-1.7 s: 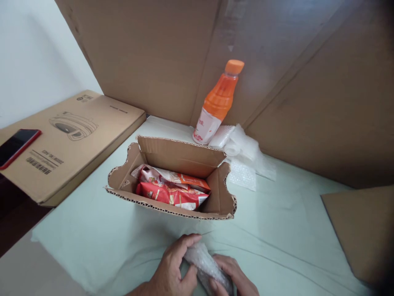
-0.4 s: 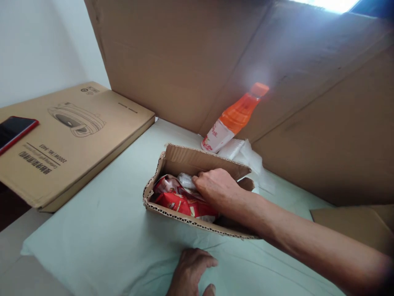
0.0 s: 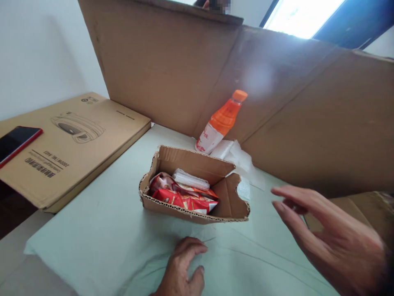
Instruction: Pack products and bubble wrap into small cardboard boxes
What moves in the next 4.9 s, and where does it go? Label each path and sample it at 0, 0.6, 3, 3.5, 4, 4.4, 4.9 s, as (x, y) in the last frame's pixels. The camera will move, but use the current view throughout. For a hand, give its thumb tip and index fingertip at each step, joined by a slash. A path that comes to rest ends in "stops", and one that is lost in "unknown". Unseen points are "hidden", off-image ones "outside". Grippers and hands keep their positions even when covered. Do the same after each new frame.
small cardboard box with red snack packets: (192, 189) (209, 199) (113, 114) (124, 108) (130, 106) stops
folded bubble wrap piece: (191, 179) (211, 189) hidden hidden hidden hidden hidden
left hand: (194, 272)/(206, 255) (183, 222)/(164, 186) (116, 137)/(81, 115) (126, 131)/(99, 110) (131, 133)/(108, 116) (148, 187)/(148, 176) (189, 213)/(185, 199)
right hand: (280, 205)/(271, 192) (228, 233)/(227, 223) (156, 202)/(156, 182) (156, 202)/(154, 186) (156, 202)/(153, 187) (152, 203)/(151, 188) outside/(184, 292)

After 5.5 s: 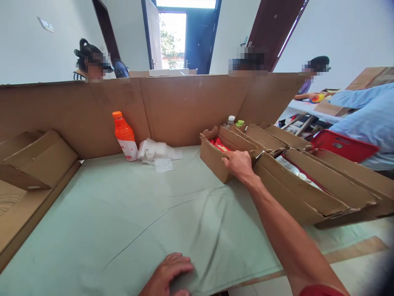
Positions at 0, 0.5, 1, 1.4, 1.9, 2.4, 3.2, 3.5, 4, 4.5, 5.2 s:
small cardboard box with red snack packets: (223, 154) (180, 213) (164, 197) (132, 181) (135, 182) (133, 180) (129, 181) (130, 178) (132, 176) (129, 177) (129, 177)
bubble wrap sheet: hidden hidden hidden hidden (165, 151) (169, 152) (181, 179) (178, 176) (178, 176) (180, 181) (181, 215)
left hand: (189, 295)/(193, 270) (145, 249)/(133, 223) (144, 221)/(139, 214) (122, 201)/(115, 199) (122, 203)/(118, 203) (122, 202)/(117, 202) (122, 205)/(113, 202) (122, 205)/(113, 201) (123, 203)/(116, 199) (110, 220)/(93, 209) (168, 232)/(168, 213)
right hand: (224, 159)/(225, 159) (235, 210)/(229, 195) (193, 200)/(186, 201) (164, 176)/(161, 179) (148, 149)/(150, 147) (171, 148)/(167, 148) (186, 189)/(182, 191) (176, 186)/(171, 182) (180, 192)/(174, 183) (189, 200)/(184, 202) (193, 241)/(187, 235)

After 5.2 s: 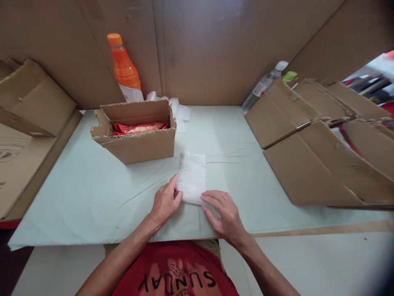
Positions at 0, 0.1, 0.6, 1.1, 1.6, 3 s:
small cardboard box with red snack packets: (138, 133) (138, 133) (138, 133) (138, 133) (138, 133) (132, 127)
bubble wrap sheet: (192, 178) (192, 176) (190, 192) (186, 198) (181, 190) hidden
left hand: (178, 191)/(179, 174) (178, 190)/(179, 174) (178, 205)/(184, 191) (176, 209)/(183, 195) (169, 201)/(164, 186) (113, 155)/(104, 133)
right hand: (204, 203)/(198, 197) (198, 207)/(192, 199) (202, 207)/(195, 202) (195, 211)/(190, 205) (194, 200)/(188, 196) unknown

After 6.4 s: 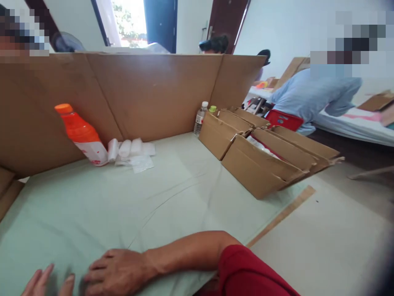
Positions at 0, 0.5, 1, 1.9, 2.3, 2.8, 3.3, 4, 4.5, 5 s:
small cardboard box with white and blue packets: (262, 167) (256, 165) (232, 182) (140, 197) (106, 188) (109, 189) (104, 187) (103, 184) (108, 179) (105, 169)
bubble wrap strip: (142, 163) (142, 163) (142, 163) (142, 163) (142, 163) (146, 156) (167, 169) (163, 208) (163, 216) (163, 216)
right hand: (96, 291)/(95, 293) (251, 161)/(248, 151) (231, 192)/(224, 190) (164, 213)/(159, 199) (151, 190)/(142, 180) (140, 145)/(143, 149) (174, 168)/(173, 169) (173, 250)/(164, 233) (157, 194)/(152, 180) (153, 176)/(148, 166)

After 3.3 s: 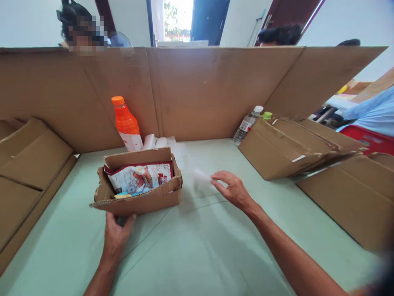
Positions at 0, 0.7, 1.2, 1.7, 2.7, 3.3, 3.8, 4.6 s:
small cardboard box with white and blue packets: (139, 184) (141, 182) (146, 179) (145, 168) (145, 172) stops
bubble wrap strip: (203, 179) (194, 225) (194, 233) (194, 233) (195, 232) (193, 244) (192, 243) (188, 259)
left hand: (133, 211)/(119, 201) (134, 210)/(122, 199) (136, 207)/(126, 198) (136, 194)/(123, 181) (176, 259)/(175, 235) (181, 293)/(188, 265) (181, 290)/(185, 266) (171, 272)/(174, 250)
right hand: (212, 181)/(209, 181) (206, 285)/(195, 256) (190, 207)/(186, 188) (186, 184)/(182, 171) (219, 272)/(219, 247) (209, 286)/(199, 281) (206, 281)/(197, 271) (209, 288)/(201, 270)

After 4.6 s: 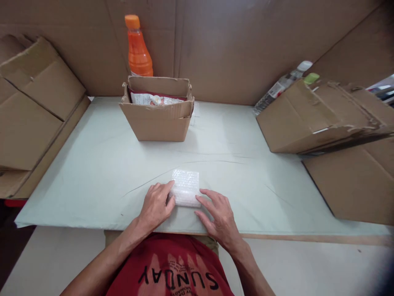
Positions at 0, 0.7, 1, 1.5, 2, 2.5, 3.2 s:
small cardboard box with white and blue packets: (158, 110) (158, 110) (158, 110) (152, 137) (151, 153) (151, 148) (165, 137)
bubble wrap strip: (185, 188) (185, 200) (195, 188) (240, 149) (143, 153) (144, 154) (157, 142)
left hand: (171, 195)/(175, 183) (178, 198)/(176, 173) (142, 123)/(145, 99) (124, 163)/(137, 162) (116, 184)/(130, 180) (109, 179)/(95, 161) (140, 170)/(128, 154)
right hand: (198, 207)/(194, 196) (191, 205)/(187, 196) (199, 193)/(196, 191) (239, 160)/(241, 149) (153, 148)/(153, 149) (208, 139)/(207, 134) (185, 149)/(187, 146)

